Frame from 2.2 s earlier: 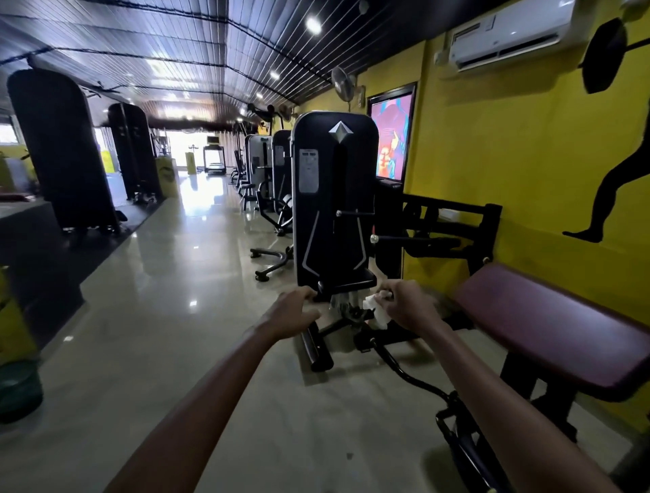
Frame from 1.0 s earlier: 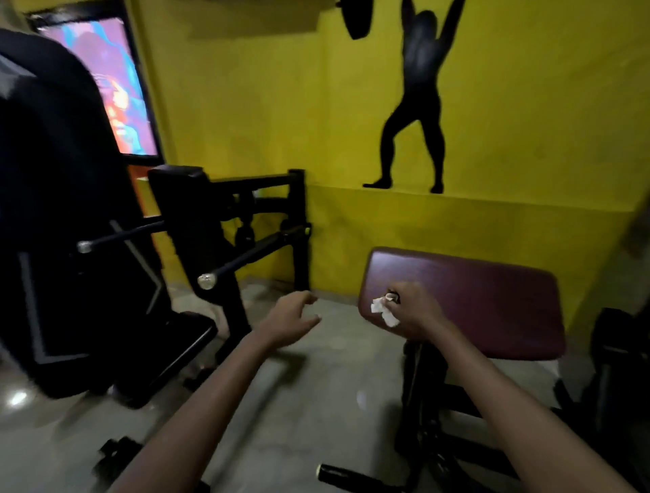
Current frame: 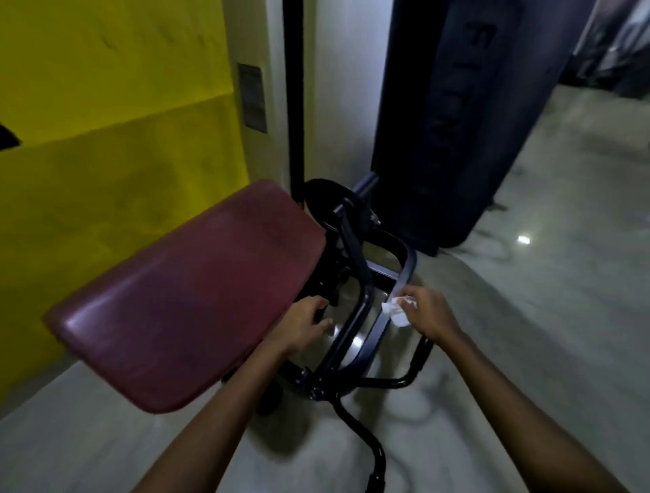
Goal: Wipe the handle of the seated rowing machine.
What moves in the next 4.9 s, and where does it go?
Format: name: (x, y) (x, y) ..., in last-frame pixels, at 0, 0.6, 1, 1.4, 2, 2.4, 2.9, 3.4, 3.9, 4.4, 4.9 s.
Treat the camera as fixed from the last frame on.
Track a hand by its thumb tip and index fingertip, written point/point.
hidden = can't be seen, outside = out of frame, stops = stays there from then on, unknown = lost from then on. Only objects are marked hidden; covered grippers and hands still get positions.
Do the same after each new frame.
crumpled white wipe: (397, 310) (428, 330) (429, 319) (417, 331) (425, 330) (423, 336) (419, 348) (421, 346) (429, 322) (432, 319) (425, 350)
left hand: (330, 319)/(326, 303) (353, 319)/(353, 304) (356, 322)/(357, 305) (351, 338)/(352, 316) (352, 342)/(352, 321) (351, 344)/(351, 324) (348, 350)/(349, 328) (348, 351)/(350, 328) (355, 340)/(357, 318) (353, 344)/(356, 319) (350, 349)/(352, 328)
right hand: (404, 303)/(399, 304) (435, 324)/(427, 323) (438, 318)/(432, 313) (422, 338)/(424, 327) (421, 345)/(429, 327) (418, 354)/(427, 335) (411, 370)/(423, 353) (411, 365)/(423, 352) (427, 329)/(437, 322) (435, 326)/(429, 336) (429, 352)/(421, 368)

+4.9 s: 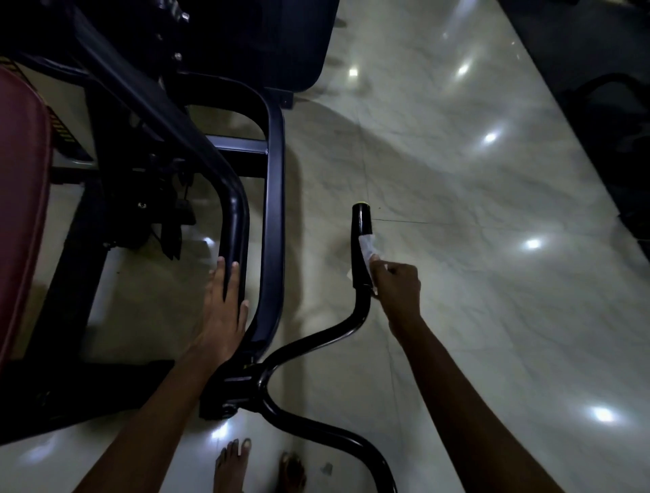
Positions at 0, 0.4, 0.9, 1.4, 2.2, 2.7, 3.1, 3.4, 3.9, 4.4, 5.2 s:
crumpled white wipe: (368, 254) (369, 257) (359, 207) (362, 205) hidden hidden (343, 234) (368, 215) (378, 283) (350, 221) (346, 224)
right hand: (373, 255)/(371, 286) (376, 257)/(371, 287) (368, 220)/(362, 200) (350, 227)/(339, 224) (340, 268)/(338, 282) (346, 236)/(342, 245) (356, 234)/(351, 213) (373, 218)/(365, 227) (377, 271)/(359, 277) (362, 228)/(358, 209) (352, 209)/(357, 204)

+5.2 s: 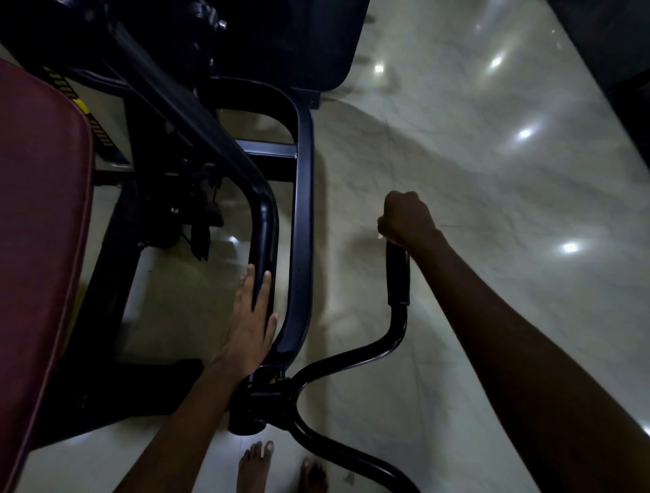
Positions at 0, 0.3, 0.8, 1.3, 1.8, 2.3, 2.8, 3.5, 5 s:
crumpled white wipe: (380, 234) (385, 238) (397, 248) (436, 432) outside outside outside outside outside
left hand: (275, 309)/(264, 273) (274, 314)/(263, 278) (289, 380)/(280, 337) (348, 470)/(359, 420) outside/(405, 450) outside/(415, 485) outside/(414, 483) outside outside
right hand: (387, 219)/(392, 213) (403, 209)/(397, 207) (408, 252)/(392, 239) (448, 445)/(440, 434) outside outside outside outside outside

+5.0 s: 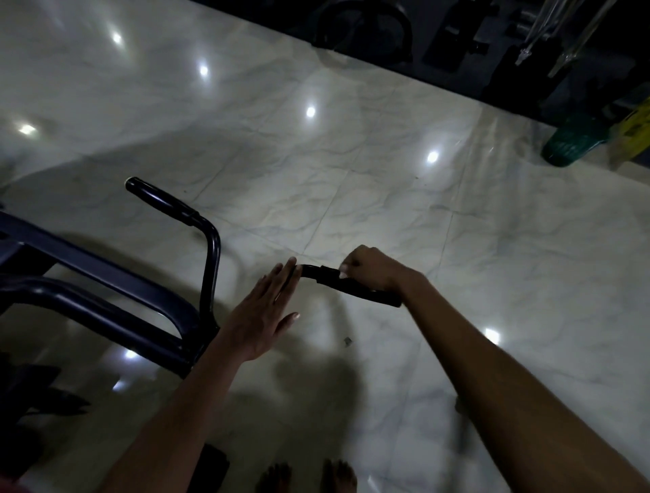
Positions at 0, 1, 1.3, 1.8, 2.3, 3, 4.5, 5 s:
crumpled white wipe: (343, 272) hidden hidden hidden (320, 274) (392, 298) (382, 291) (437, 204)
left hand: (299, 312)/(295, 266) (297, 313)/(295, 267) (297, 314)/(294, 267) (296, 314)/(294, 267) (297, 313)/(294, 267) (298, 315)/(293, 266) (297, 315)/(294, 267) (312, 290)/(302, 250)
right hand: (342, 271)/(345, 280) (328, 275)/(317, 258) (346, 286)/(334, 266) (396, 301)/(391, 278) (320, 263)/(326, 273) (397, 315)/(404, 289) (401, 311)/(392, 285) (378, 255)/(364, 227)

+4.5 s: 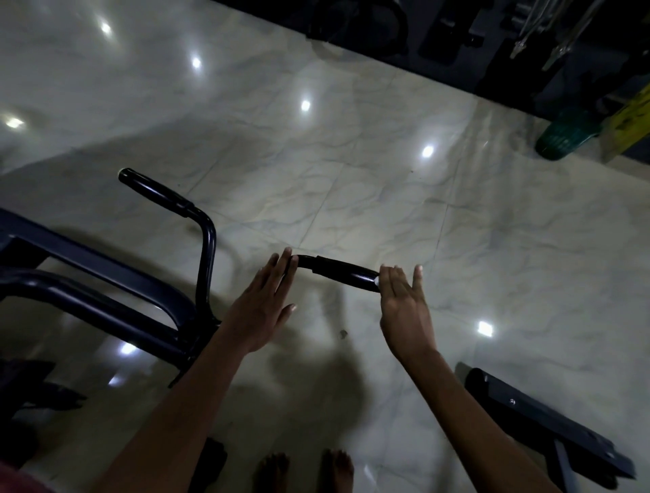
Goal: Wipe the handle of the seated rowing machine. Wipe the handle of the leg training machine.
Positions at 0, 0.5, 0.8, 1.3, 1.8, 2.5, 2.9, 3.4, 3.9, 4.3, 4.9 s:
crumpled white wipe: (378, 281) (431, 192) (484, 106) hidden hidden hidden hidden hidden hidden hidden hidden
left hand: (294, 305)/(290, 258) (309, 279)/(298, 240) (429, 107)/(412, 55) unknown
right hand: (397, 300)/(388, 275) (374, 245)/(359, 217) (531, 88)/(509, 85) unknown

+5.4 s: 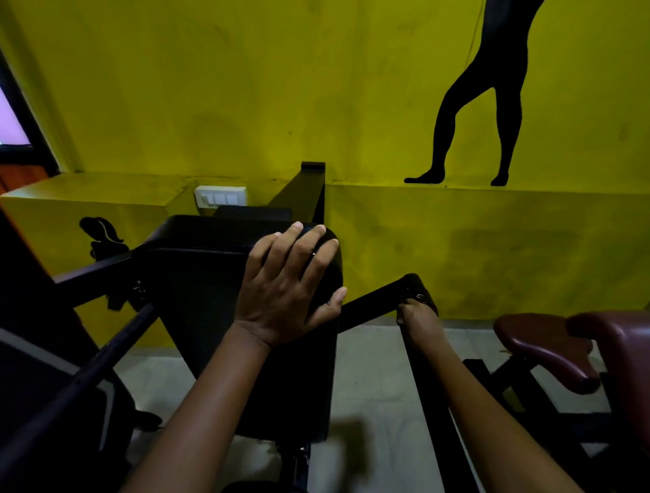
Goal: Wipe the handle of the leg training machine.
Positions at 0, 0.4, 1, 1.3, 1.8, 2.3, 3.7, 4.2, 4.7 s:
crumpled white wipe: hidden hidden (416, 370) (423, 398) (439, 445) outside hidden hidden hidden
left hand: (340, 278)/(328, 234) (338, 285)/(324, 235) (335, 299)/(324, 236) (333, 300)/(323, 238) (323, 304)/(324, 239) (322, 306)/(324, 239) (338, 290)/(323, 238) stops
right hand: (410, 322)/(405, 319) (410, 328)/(407, 324) (424, 361)/(420, 355) (436, 389)/(428, 382) (448, 442)/(440, 434) outside (430, 377)/(425, 377) (413, 327)/(411, 326) (416, 312)/(414, 303)

